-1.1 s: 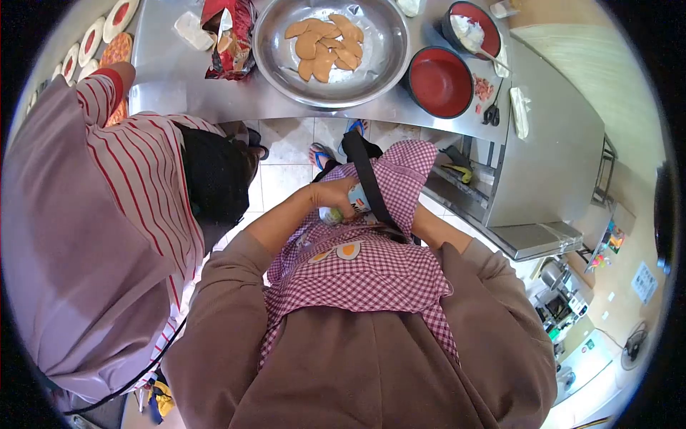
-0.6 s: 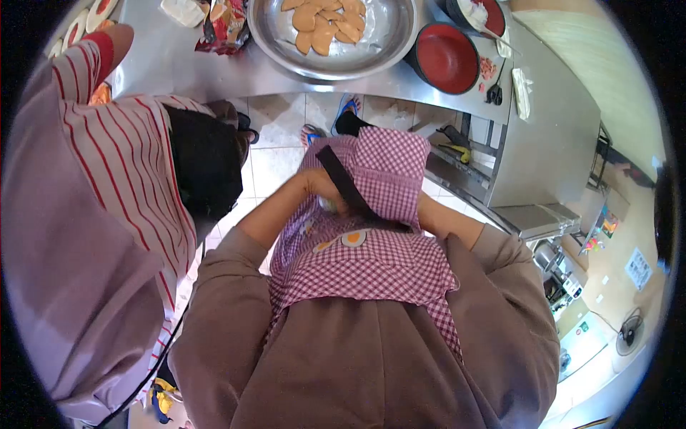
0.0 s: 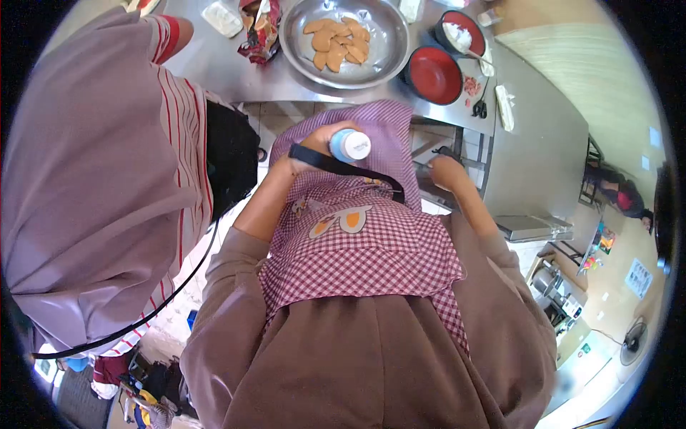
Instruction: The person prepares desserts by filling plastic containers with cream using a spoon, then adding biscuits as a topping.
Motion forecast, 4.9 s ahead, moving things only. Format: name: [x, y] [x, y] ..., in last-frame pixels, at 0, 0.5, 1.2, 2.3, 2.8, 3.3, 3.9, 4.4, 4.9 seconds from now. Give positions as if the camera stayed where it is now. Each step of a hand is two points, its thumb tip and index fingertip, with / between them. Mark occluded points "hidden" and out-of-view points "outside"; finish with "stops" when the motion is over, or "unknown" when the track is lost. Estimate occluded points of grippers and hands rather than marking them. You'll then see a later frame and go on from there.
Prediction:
small light-blue milk bottle: [344, 146] [303, 115] [419, 131] [457, 88] [475, 100] [478, 106] [466, 97] stops
white bottle cap: [357, 145] [297, 110] [444, 131] [463, 101] [479, 85] [479, 85] hidden hidden hidden
left hand: [355, 168]/[362, 141] [332, 140]/[326, 102] [422, 152]/[432, 124] [471, 110]/[465, 83] [487, 119]/[481, 86] [465, 124]/[460, 97] [425, 99]/[424, 102] stops
right hand: [427, 163]/[431, 160] [404, 173]/[407, 167] [434, 139]/[452, 124] [461, 110]/[469, 95] [465, 115]/[482, 88] [469, 114]/[484, 90] [466, 114]/[473, 85] stops

